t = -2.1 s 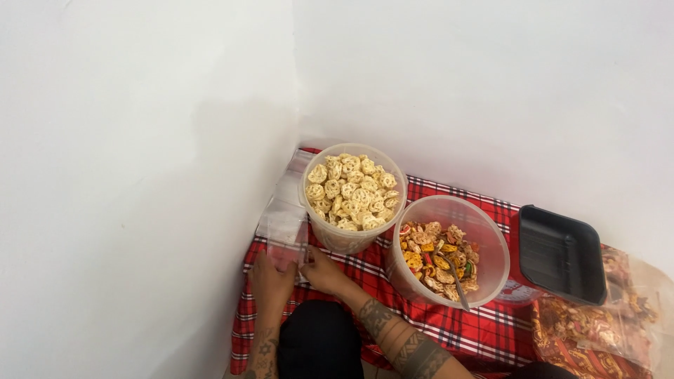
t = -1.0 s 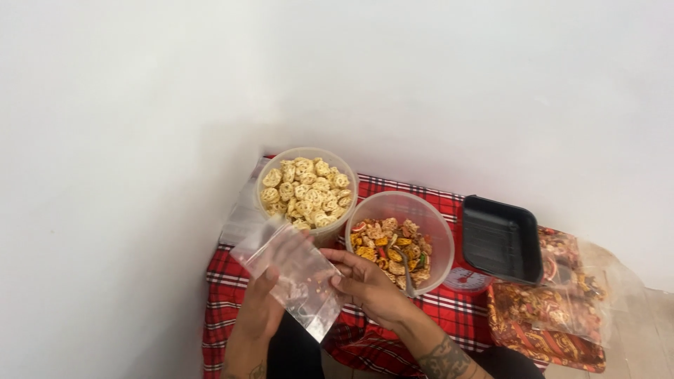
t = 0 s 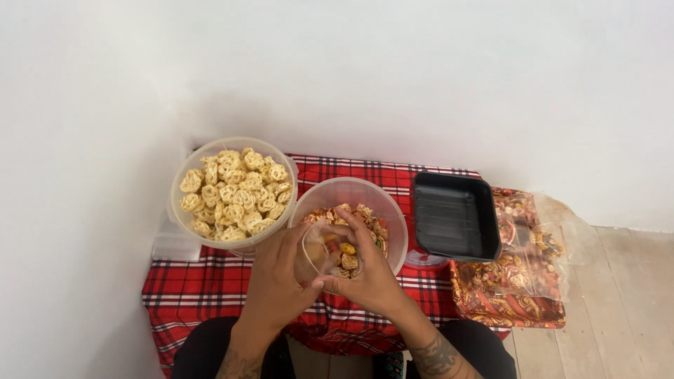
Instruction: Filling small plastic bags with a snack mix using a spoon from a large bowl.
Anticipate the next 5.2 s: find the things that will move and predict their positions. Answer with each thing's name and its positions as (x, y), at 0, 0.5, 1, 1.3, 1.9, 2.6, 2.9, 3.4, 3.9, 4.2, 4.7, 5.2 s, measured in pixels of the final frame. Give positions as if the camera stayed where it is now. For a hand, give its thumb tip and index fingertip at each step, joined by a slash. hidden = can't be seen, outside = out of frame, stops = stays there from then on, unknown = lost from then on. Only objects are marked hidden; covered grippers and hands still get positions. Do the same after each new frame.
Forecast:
small clear plastic zip bag: (324, 254) (285, 255) (302, 254) (304, 255) (306, 254) (304, 254) (304, 258) (305, 258) (305, 257) (303, 256) (303, 256) (277, 260)
metal spoon: (360, 261) (360, 261) (364, 270) (368, 267) (363, 221) (369, 227) (362, 230) (361, 237) (356, 224) stops
left hand: (328, 279)/(308, 225) (306, 272)/(288, 217) (330, 276)/(288, 215) (328, 273)/(294, 221) (326, 274)/(295, 224) (324, 272)/(291, 224) (323, 272)/(291, 224) (324, 272)/(291, 223) (325, 272)/(291, 223) (321, 269)/(292, 225) (323, 269)/(292, 228) (291, 265)/(287, 246)
right hand: (314, 290)/(339, 209) (361, 246)/(356, 229) (358, 281)/(355, 262) (359, 273)/(358, 261) (360, 220)/(363, 220) (377, 216)/(377, 214) (376, 215)/(374, 216) (378, 223)/(372, 225) (361, 226)/(360, 215) (368, 217)/(370, 211) (360, 226)/(356, 217) (361, 222)/(363, 219)

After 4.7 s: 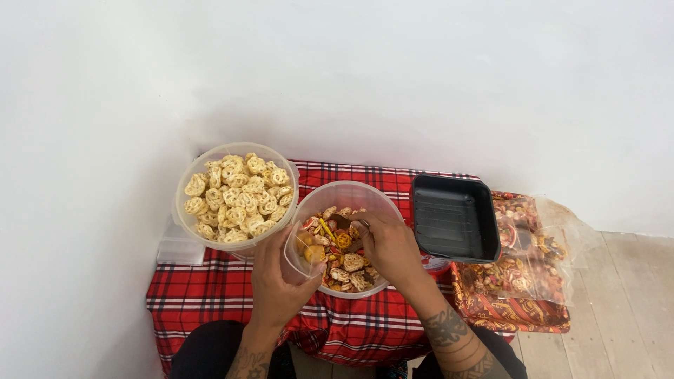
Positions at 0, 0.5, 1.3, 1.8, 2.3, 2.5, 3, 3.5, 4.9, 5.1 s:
small clear plastic zip bag: (302, 256) (276, 259) (264, 256) (265, 266) (307, 277) (302, 271) (301, 259) (289, 264) (297, 267) (291, 262)
metal spoon: (353, 221) (355, 223) (357, 221) (357, 222) (357, 222) (357, 221) (359, 221) (352, 222) (305, 265) (320, 239)
left hand: (322, 268)/(291, 228) (289, 264)/(286, 245) (238, 241)/(244, 226) (254, 246)/(254, 237) (317, 264)/(284, 231) (314, 263)/(265, 227) (321, 281)/(275, 225) (308, 272)/(284, 232) (320, 275)/(297, 233) (313, 271)/(286, 228)
right hand: (358, 226)/(354, 217) (358, 222)/(360, 220) (358, 221)/(361, 218) (358, 222)/(361, 220) (359, 221)/(360, 217) (358, 222)/(361, 218) (360, 219)/(361, 216) (367, 217)/(366, 218) (322, 268)/(311, 264) (343, 233)/(332, 229)

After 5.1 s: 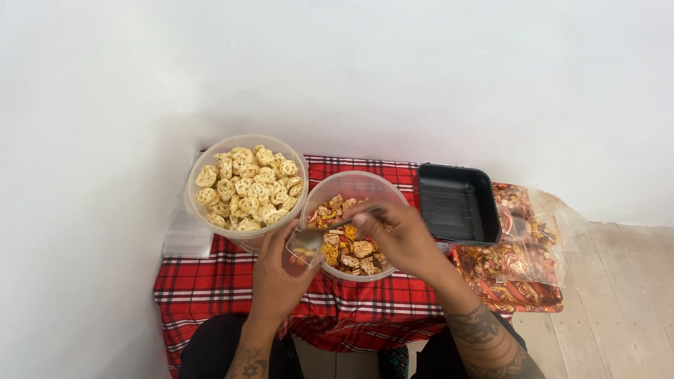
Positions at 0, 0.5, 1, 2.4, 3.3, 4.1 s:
metal spoon: (335, 226) (352, 240) (369, 215) (370, 217) (386, 219) (344, 238)
left hand: (323, 261)/(296, 220) (321, 256)/(293, 220) (323, 259)/(295, 220) (325, 262)/(299, 220) (327, 268)/(306, 227) (330, 270)/(310, 227)
right hand: (357, 220)/(346, 217) (364, 230)/(362, 230) (377, 217)/(373, 209) (372, 216)/(371, 215) (410, 207)/(402, 206) (372, 231)/(362, 222)

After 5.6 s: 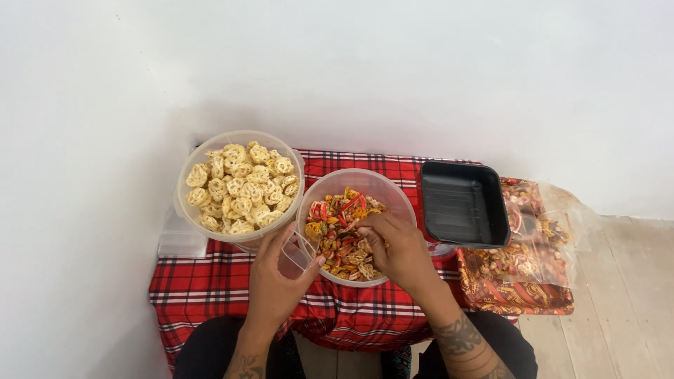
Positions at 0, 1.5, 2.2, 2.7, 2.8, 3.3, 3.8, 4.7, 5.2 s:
small clear plastic zip bag: (296, 256) (296, 254) (301, 257) (306, 257) (304, 258) (302, 261) (312, 268) (294, 255) (300, 257)
metal spoon: (353, 232) (358, 216) (359, 227) (389, 214) (389, 211) (311, 249) (328, 257) (350, 229) (364, 219)
left hand: (320, 262)/(294, 226) (325, 262)/(295, 224) (328, 267)/(299, 221) (330, 268)/(302, 219) (331, 269)/(304, 221) (327, 269)/(305, 223) (330, 269)/(307, 227) (318, 257)/(283, 217) (323, 263)/(289, 217)
right hand: (364, 232)/(362, 227) (379, 219)/(375, 214) (382, 222)/(377, 216) (426, 205)/(415, 201) (433, 201)/(420, 196) (324, 250)/(319, 241) (343, 258)/(324, 255) (359, 221)/(357, 216) (388, 202)/(387, 196)

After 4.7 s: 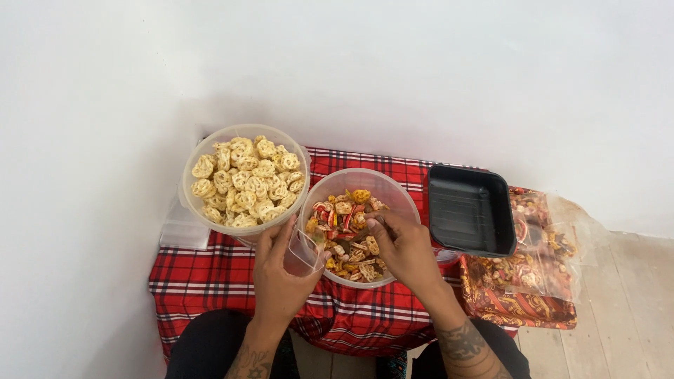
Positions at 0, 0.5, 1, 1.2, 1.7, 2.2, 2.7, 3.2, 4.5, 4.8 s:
small clear plastic zip bag: (302, 254) (308, 256) (313, 259) (314, 262) (318, 276) (316, 294) (316, 267) (317, 262) (296, 247) (294, 245)
metal spoon: (360, 232) (375, 222) (385, 223) (374, 231) (332, 259) (348, 265) (347, 248) (331, 261) (361, 231) (366, 229)
left hand: (326, 258)/(293, 215) (331, 264)/(299, 216) (335, 270)/(312, 224) (337, 271)/(312, 223) (342, 291)/(317, 230) (296, 333)/(341, 262) (311, 298)/(316, 244) (327, 287)/(310, 229) (328, 272)/(283, 217) (319, 266)/(286, 218)
right hand: (370, 224)/(368, 219) (401, 206)/(400, 200) (429, 206)/(420, 201) (411, 218)/(407, 208) (348, 257)/(340, 247) (362, 255)/(358, 251) (384, 246)/(380, 239) (351, 266)/(343, 257) (389, 220)/(380, 219) (396, 216)/(386, 216)

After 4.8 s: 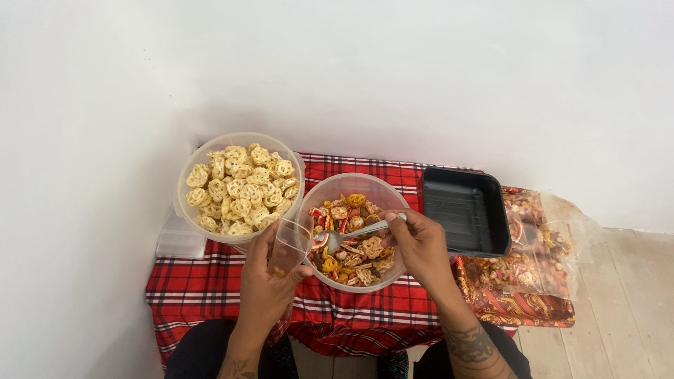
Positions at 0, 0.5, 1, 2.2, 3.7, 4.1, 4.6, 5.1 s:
small clear plastic zip bag: (289, 249) (306, 255) (311, 262) (312, 262) (311, 263) (310, 262) (297, 251) (298, 252)
metal spoon: (360, 232) (404, 214) (350, 242) (336, 252) (334, 253) (332, 251) (371, 224) (366, 224)
left hand: (314, 270)/(280, 223) (320, 277)/(297, 231) (327, 284)/(308, 235) (328, 283)/(314, 238) (327, 283)/(311, 237) (327, 281)/(309, 235) (315, 268)/(288, 229) (316, 269)/(290, 230)
right hand: (389, 218)/(379, 218) (450, 201)/(434, 199) (381, 235)/(372, 228) (368, 244)/(359, 240) (366, 244)/(360, 241) (367, 242)/(358, 240) (403, 217)/(401, 208) (379, 226)/(381, 216)

